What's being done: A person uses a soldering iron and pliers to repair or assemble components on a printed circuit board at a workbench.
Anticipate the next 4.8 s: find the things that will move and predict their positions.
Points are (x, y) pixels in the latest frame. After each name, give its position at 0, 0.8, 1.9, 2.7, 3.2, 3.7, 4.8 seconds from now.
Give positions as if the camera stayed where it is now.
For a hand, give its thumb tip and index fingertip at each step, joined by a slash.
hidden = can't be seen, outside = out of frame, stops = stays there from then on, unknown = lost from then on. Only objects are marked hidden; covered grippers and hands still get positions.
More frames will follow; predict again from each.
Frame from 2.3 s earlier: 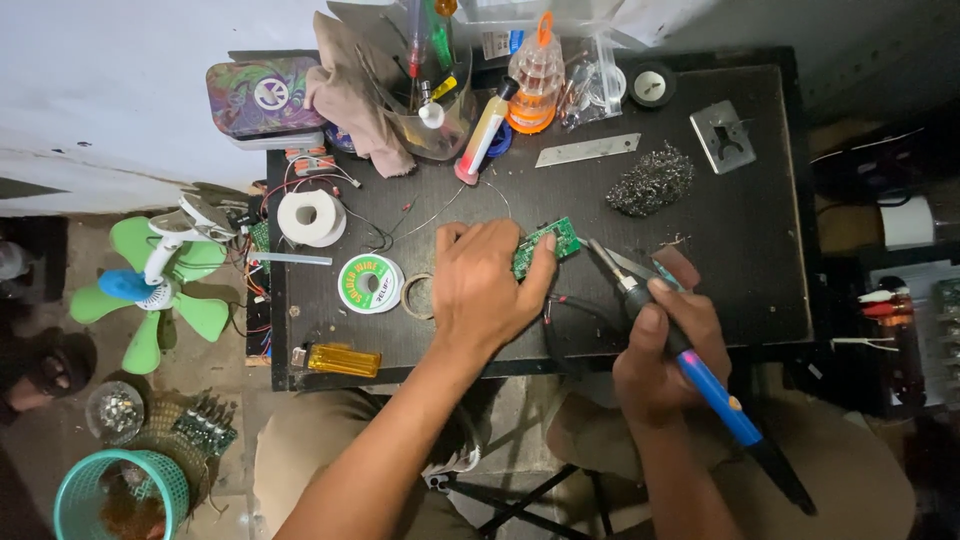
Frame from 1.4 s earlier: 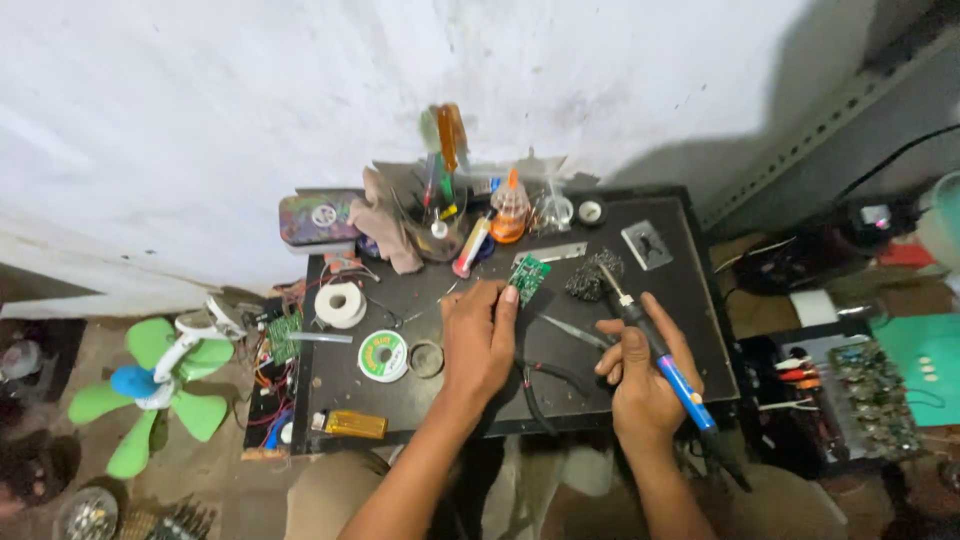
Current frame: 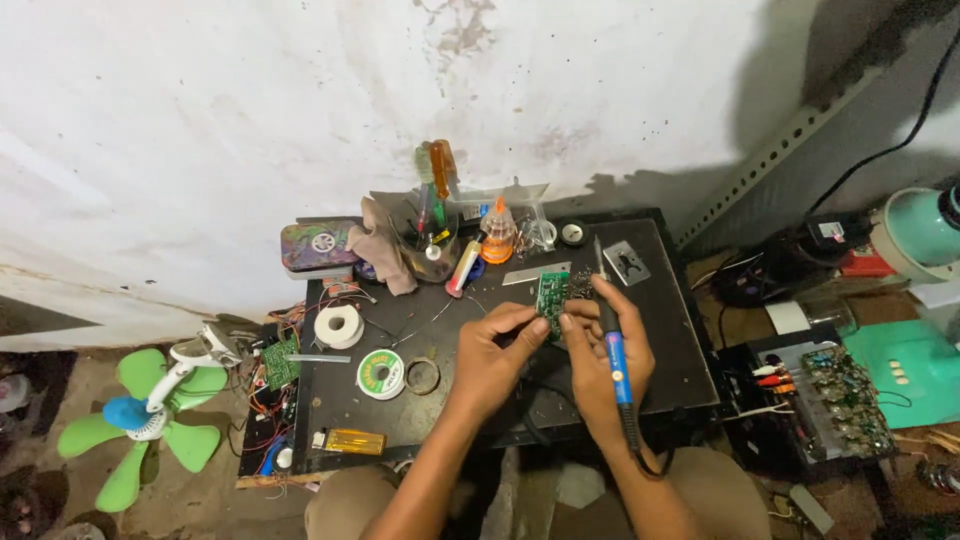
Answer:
green circuit board with black wire: (552, 301) (543, 323) (498, 323) (500, 333) stops
blue and black soldering iron: (612, 333) (617, 341) (634, 380) (636, 414) (632, 414) (632, 422) (644, 399)
left hand: (549, 321)/(548, 313) (536, 317)/(535, 289) (517, 321)/(526, 305) (526, 333)/(526, 305) (520, 341)/(524, 303) (521, 340)/(524, 303) (515, 344)/(532, 308)
right hand: (569, 319)/(599, 279) (561, 335)/(597, 289) (608, 365)/(600, 327) (613, 396)/(613, 375) (607, 394)/(610, 375) (606, 410)/(614, 371) (623, 376)/(615, 366)

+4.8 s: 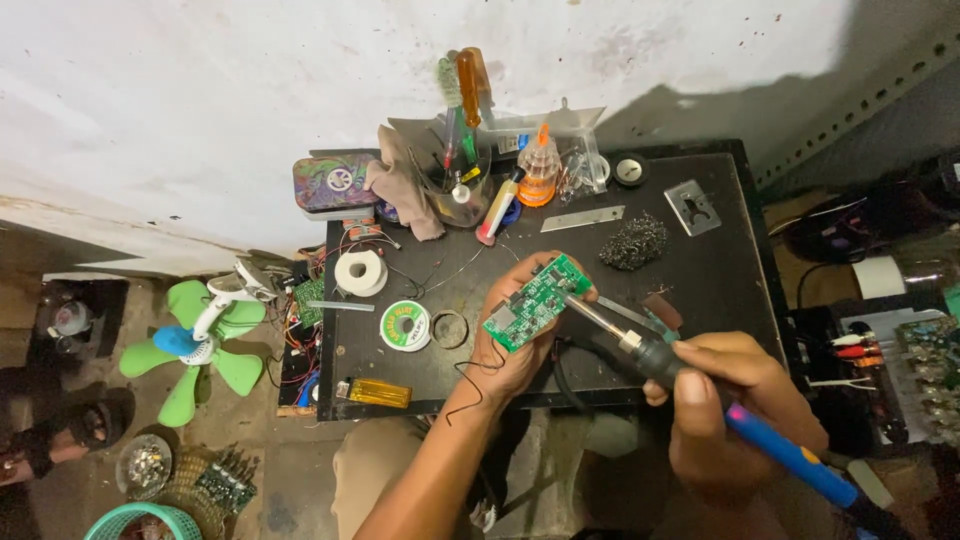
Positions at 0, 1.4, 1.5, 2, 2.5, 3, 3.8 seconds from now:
green circuit board with black wire: (537, 303) (534, 293) (535, 292) (521, 285) (517, 289) (522, 291) (526, 282)
left hand: (554, 321)/(575, 271) (555, 307)/(565, 265) (550, 308)/(552, 260) (544, 293)/(556, 275) (541, 301)/(553, 282) (549, 303)/(557, 278) (549, 276)/(548, 256)
right hand: (690, 369)/(680, 353) (707, 376)/(699, 358) (708, 375)/(700, 360) (696, 385)/(689, 364) (677, 377)/(673, 357) (691, 359)/(678, 345) (700, 382)/(700, 354)

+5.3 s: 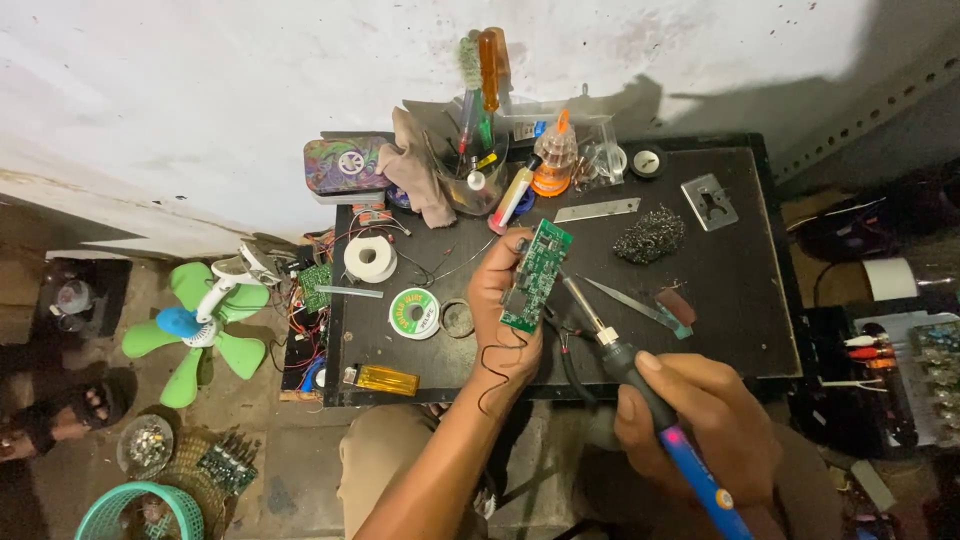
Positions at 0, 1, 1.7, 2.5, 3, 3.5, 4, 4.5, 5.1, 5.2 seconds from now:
green circuit board with black wire: (535, 276) (534, 275) (526, 272) (523, 273) (524, 277) (525, 277) (524, 276) stops
blue and black soldering iron: (662, 418) (671, 420) (678, 418) (688, 423) (695, 419) (721, 401) (730, 389) (726, 361) (706, 344) (707, 345)
left hand: (546, 266)/(548, 244) (544, 269)/(548, 245) (547, 276)/(558, 251) (545, 285)/(557, 254) (546, 295)/(527, 248) (547, 295)/(528, 251) (548, 293)/(533, 250) (545, 285)/(540, 250) stops
right hand: (622, 397)/(645, 367) (634, 396)/(654, 363) (638, 398)/(660, 366) (653, 400)/(670, 370) (662, 410)/(677, 360) (697, 374)/(686, 350) (706, 361)/(695, 346) (714, 339)/(679, 339) (703, 316)/(659, 313) (704, 319)/(660, 318)

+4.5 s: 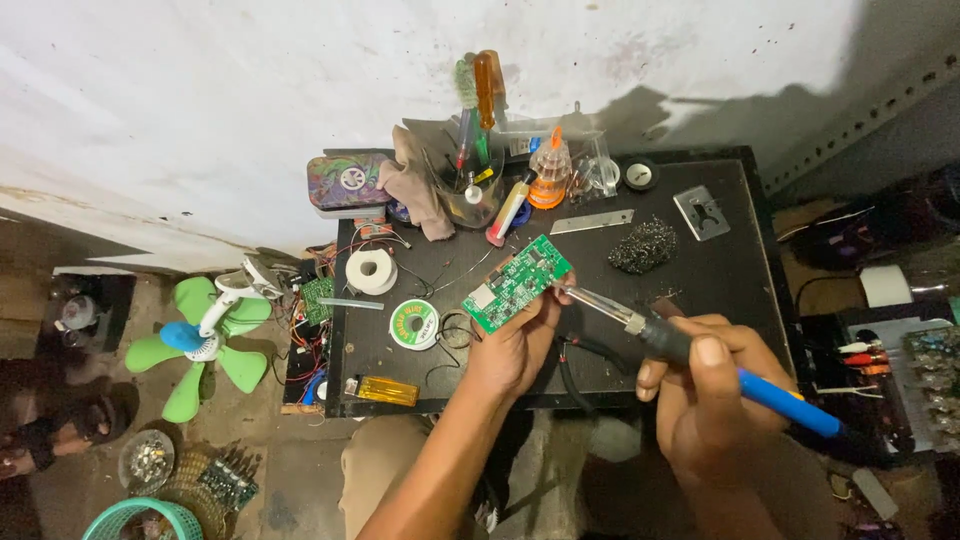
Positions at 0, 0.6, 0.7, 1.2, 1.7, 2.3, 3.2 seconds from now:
blue and black soldering iron: (714, 364) (696, 349) (697, 350) (687, 353) (693, 347) (676, 371) (651, 378)
left hand: (541, 294)/(535, 260) (537, 291)/(535, 257) (538, 290)/(536, 258) (537, 295)/(540, 260) (540, 295)/(545, 263) (482, 324)/(533, 247) (517, 281)/(512, 266)
right hand: (702, 344)/(669, 344) (693, 322)/(651, 320) (694, 325)/(652, 324) (683, 325)/(641, 326) (685, 327)/(647, 318) (646, 354)/(641, 329) (614, 368)/(632, 337)

